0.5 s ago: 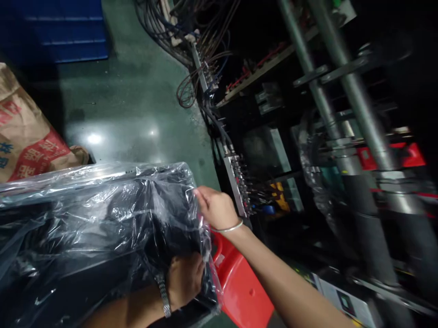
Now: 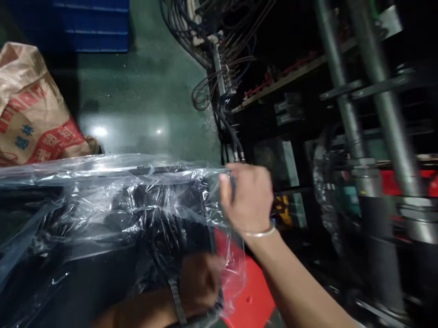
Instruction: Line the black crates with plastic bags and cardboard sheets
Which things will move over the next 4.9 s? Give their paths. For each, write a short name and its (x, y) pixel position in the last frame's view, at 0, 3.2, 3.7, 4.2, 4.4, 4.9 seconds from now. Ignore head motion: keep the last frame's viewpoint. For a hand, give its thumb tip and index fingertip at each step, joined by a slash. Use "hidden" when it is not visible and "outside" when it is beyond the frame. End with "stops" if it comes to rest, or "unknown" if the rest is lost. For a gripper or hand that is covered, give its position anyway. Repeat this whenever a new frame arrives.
black plastic crate: (109, 255) (10, 230) hidden hidden hidden hidden
clear plastic liner bag: (120, 228) (67, 200) (31, 214) stops
left hand: (213, 261)/(224, 257) outside unknown

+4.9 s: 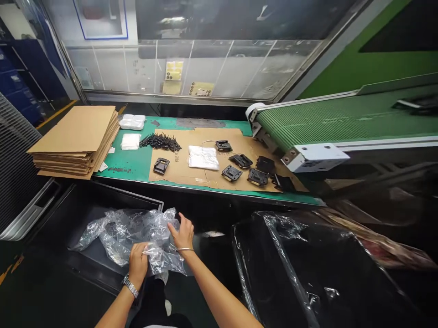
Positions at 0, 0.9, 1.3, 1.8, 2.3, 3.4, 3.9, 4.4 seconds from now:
clear plastic liner bag: (137, 239) (147, 302) (147, 293) (122, 296) (132, 312) outside hidden hidden
left hand: (146, 251)/(152, 246) outside/(64, 325) (39, 277)/(60, 259) (93, 266)/(102, 253) (109, 325)/(98, 323) (77, 217)/(38, 243) (142, 282)/(151, 288) unknown
right hand: (171, 224)/(175, 216) outside outside outside outside unknown

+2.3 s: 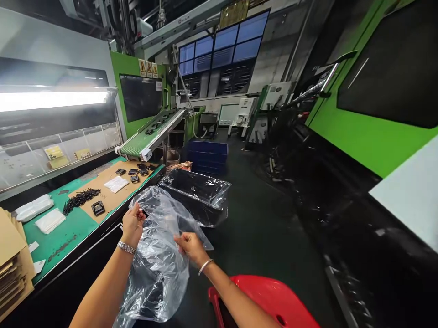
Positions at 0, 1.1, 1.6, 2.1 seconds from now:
clear plastic liner bag: (157, 255) (185, 222) (218, 189) (275, 209)
left hand: (138, 201)/(137, 208) (117, 169)/(116, 175) (137, 193)/(140, 196) (228, 207)/(232, 195)
right hand: (173, 234)/(182, 246) (276, 207)/(283, 214) (371, 154)/(362, 167) (218, 226)/(218, 218)

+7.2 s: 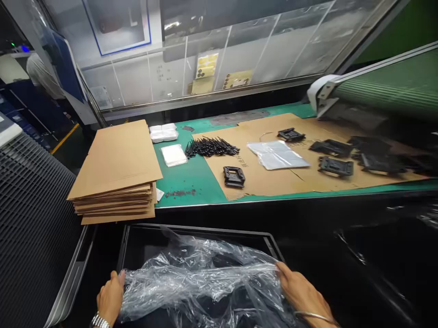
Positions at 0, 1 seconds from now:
clear plastic liner bag: (202, 282) outside
left hand: (123, 275)/(119, 282) (140, 311)/(147, 318)
right hand: (279, 268)/(270, 270) outside

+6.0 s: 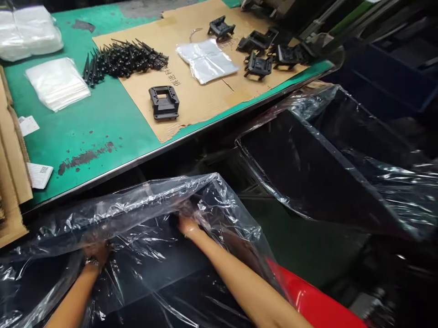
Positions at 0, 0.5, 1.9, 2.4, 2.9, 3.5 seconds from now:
clear plastic liner bag: (144, 255) (153, 250) (155, 269) (168, 254) (131, 270) (163, 261)
black plastic crate: (144, 269) (144, 269) (158, 277) (171, 262) (157, 272) (157, 272)
left hand: (112, 243)/(109, 237) (175, 213)/(181, 204) outside/(13, 266) unknown
right hand: (175, 227)/(173, 218) (176, 308)/(169, 290) (192, 163)/(196, 173) (187, 167)/(196, 173) (180, 214)/(168, 205) (164, 237)/(155, 228)

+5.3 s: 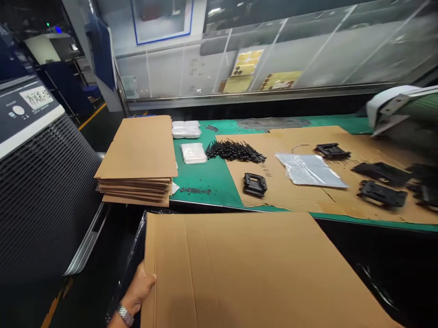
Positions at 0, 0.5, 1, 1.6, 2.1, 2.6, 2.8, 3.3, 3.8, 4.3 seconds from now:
clear plastic liner bag: (136, 255) (136, 255) (136, 255) (136, 255) (136, 255) (249, 266) (254, 264) (224, 270) stops
brown cardboard sheet: (246, 273) (241, 310) (211, 294) (199, 286) (200, 273) (200, 280) (197, 278) (190, 274) (191, 285) (193, 279)
left hand: (161, 277)/(160, 259) (152, 287)/(152, 263) (154, 261)/(155, 251) (168, 265)/(162, 252) (211, 285)/(215, 275) (256, 321)/(251, 296) (253, 317)/(249, 294) outside/(252, 318) outside/(238, 319) (162, 280)/(161, 255)

